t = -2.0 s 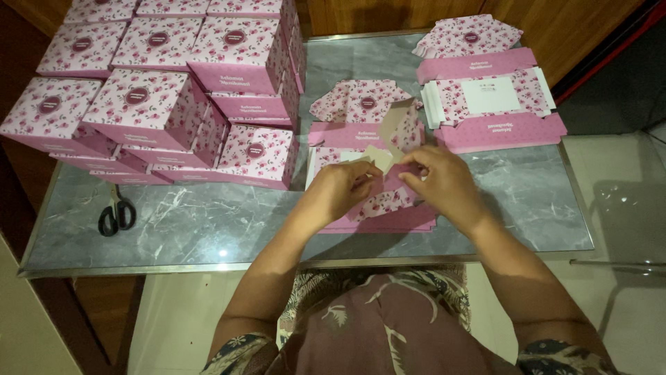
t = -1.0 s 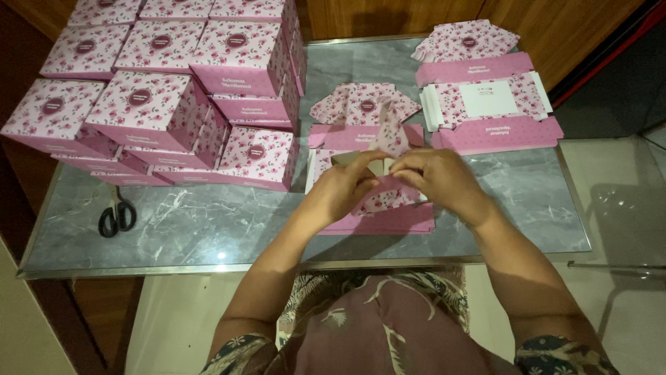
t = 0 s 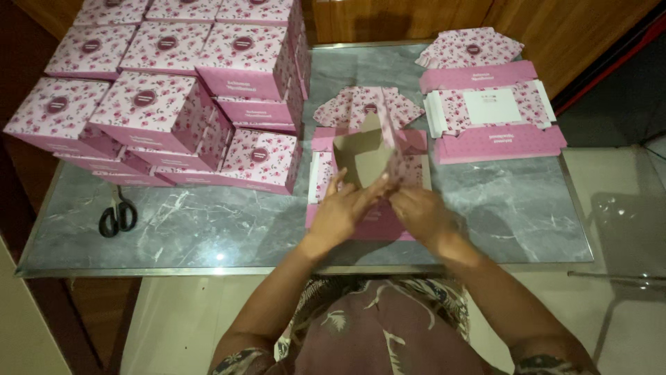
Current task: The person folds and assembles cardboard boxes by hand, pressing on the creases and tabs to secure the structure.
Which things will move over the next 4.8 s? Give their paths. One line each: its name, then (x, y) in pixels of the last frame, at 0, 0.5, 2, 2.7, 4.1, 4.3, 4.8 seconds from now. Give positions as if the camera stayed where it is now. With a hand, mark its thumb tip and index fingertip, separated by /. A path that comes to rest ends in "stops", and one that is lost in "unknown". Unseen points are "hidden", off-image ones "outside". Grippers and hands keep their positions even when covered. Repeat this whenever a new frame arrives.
pink floral cardboard box: (369, 165) (383, 160) (368, 182) (373, 175) (381, 177) stops
left hand: (375, 207)/(382, 175) (350, 194)/(361, 177) (378, 202)/(392, 209) (356, 184)/(370, 204) (380, 202)/(402, 201) (372, 199)/(390, 214) (372, 198)/(383, 217)
right hand: (392, 201)/(390, 197) (394, 211)/(390, 203) (397, 230)/(384, 203) (396, 223)/(386, 196) (394, 212)/(398, 209) (397, 215)/(400, 212) (394, 210)/(402, 213)

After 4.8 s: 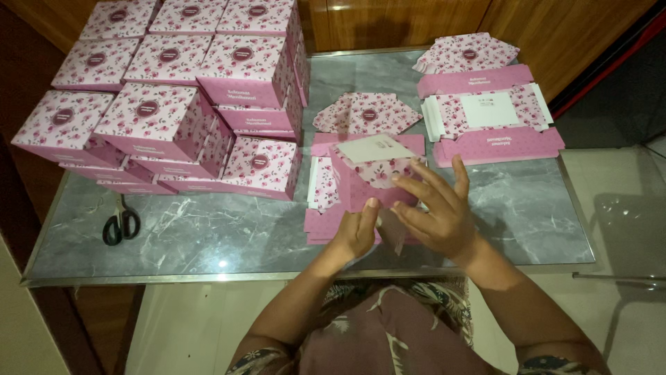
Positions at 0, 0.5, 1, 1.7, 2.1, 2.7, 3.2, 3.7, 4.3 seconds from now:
pink floral cardboard box: (380, 178) (389, 178) (388, 193) (389, 187) (387, 193) (386, 191) (385, 192) (388, 191) (393, 192)
left hand: (372, 200)/(383, 219) (371, 213)/(391, 197) (347, 196)/(319, 161) (353, 199)/(336, 174) (351, 199)/(342, 178) (351, 198)/(347, 180) (351, 200)/(343, 178) (352, 200)/(344, 178) (370, 219)/(346, 180)
right hand: (394, 211)/(401, 214) (411, 193)/(425, 150) (428, 194)/(427, 182) (457, 185)/(453, 169) (419, 198)/(424, 179) (416, 193)/(427, 174) (414, 193)/(425, 173) (418, 195)/(425, 174) (433, 204)/(434, 178)

